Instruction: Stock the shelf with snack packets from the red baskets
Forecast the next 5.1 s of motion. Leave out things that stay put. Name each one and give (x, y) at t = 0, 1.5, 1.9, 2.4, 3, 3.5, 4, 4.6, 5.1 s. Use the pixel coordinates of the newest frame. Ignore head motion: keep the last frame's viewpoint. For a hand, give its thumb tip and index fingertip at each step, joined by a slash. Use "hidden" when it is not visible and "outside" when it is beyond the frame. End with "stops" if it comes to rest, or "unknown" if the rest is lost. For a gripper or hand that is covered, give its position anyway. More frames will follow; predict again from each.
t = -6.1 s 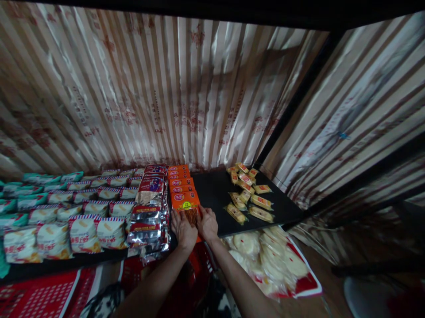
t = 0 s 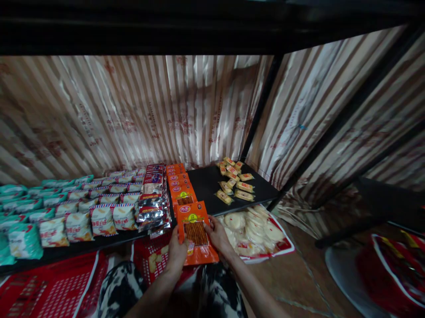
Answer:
orange snack stick packet: (196, 232) (187, 212) stops
right hand: (203, 223)/(201, 216) (196, 203)/(195, 199) (195, 203)/(194, 199) (195, 203)/(193, 199) (192, 200)/(189, 193) (196, 196)/(193, 192) (209, 220)/(207, 215) (225, 252)/(218, 245) (248, 261)/(238, 257)

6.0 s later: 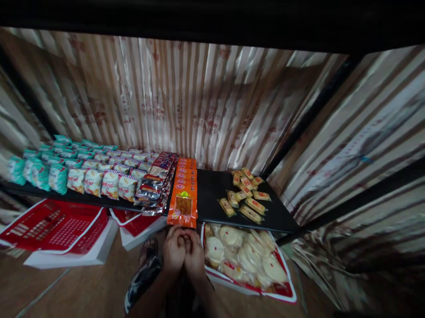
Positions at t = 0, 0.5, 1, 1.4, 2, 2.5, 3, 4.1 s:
left hand: (178, 239)/(187, 236) (188, 215)/(195, 212) (190, 199)/(190, 191) (189, 197)/(187, 188) (189, 197)/(185, 188) stops
right hand: (187, 238)/(183, 233) (198, 239)/(196, 234) (192, 185)/(188, 179) (178, 178)/(177, 172) (202, 174)/(202, 174) (201, 176)/(201, 174) (191, 177)/(195, 172) (202, 172)/(200, 172)

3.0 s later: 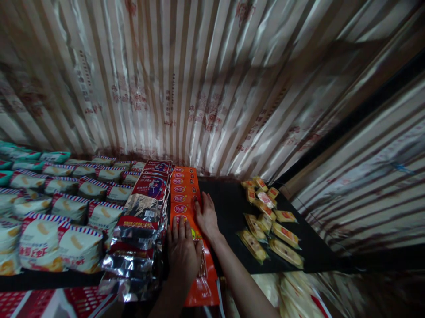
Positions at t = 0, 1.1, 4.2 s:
right hand: (196, 201)/(200, 191) (213, 195)/(207, 190) unknown

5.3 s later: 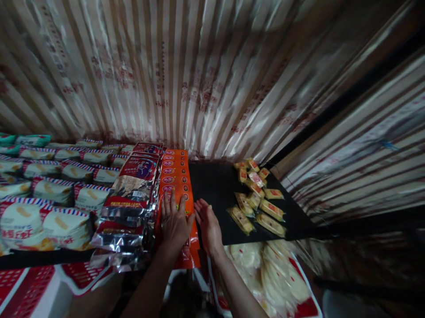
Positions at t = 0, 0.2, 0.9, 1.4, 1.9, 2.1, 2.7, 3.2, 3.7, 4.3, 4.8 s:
small yellow snack packet: (241, 221) (241, 221) (241, 221) (241, 221) (241, 221) (241, 221) (228, 223) (216, 200) (204, 183) (200, 165) (221, 214)
left hand: (191, 212)/(184, 194) (191, 212)/(184, 194) (192, 212)/(185, 195) (206, 220)/(202, 209) (237, 271)/(244, 265) (237, 269)/(244, 262) (220, 234)/(229, 219) (213, 202)/(213, 197) (202, 194)/(201, 187) (197, 189)/(199, 183) (225, 231)/(221, 217)
right hand: (212, 206)/(200, 201) (208, 206)/(198, 200) (246, 231)/(228, 221) (302, 285)/(292, 271) (279, 278)/(273, 264) (269, 261)/(261, 246) (240, 229)/(234, 223) (225, 204)/(224, 194) (207, 186)/(206, 183) (202, 168)/(200, 164) (234, 224)/(227, 219)

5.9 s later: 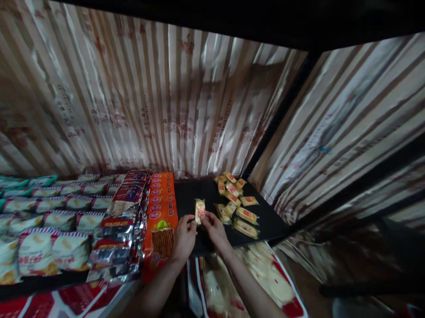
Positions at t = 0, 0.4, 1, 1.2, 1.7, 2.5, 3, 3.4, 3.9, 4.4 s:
small yellow snack packet: (200, 211) (192, 187) (187, 185) (186, 182) (183, 178) (177, 178) stops
small yellow snack packet: (230, 209) (230, 209) (230, 209) (230, 209) (230, 209) (230, 209) (230, 209) (230, 209) (235, 215) (232, 252)
left hand: (194, 219)/(196, 215) (186, 200)/(189, 197) (179, 190)/(178, 184) (178, 191)/(178, 184) (177, 187)/(178, 180) (178, 191)/(178, 183) (181, 196)/(183, 192) (198, 209)/(204, 207) (216, 234)/(221, 223) (225, 262)/(228, 257)
right hand: (200, 214)/(200, 212) (193, 189)/(193, 188) (189, 187)/(189, 186) (187, 186)/(188, 185) (184, 180)/(184, 179) (180, 180)/(180, 180) (210, 200)/(208, 197) (230, 214)/(231, 206) (240, 219)/(236, 212) (252, 253)/(246, 257)

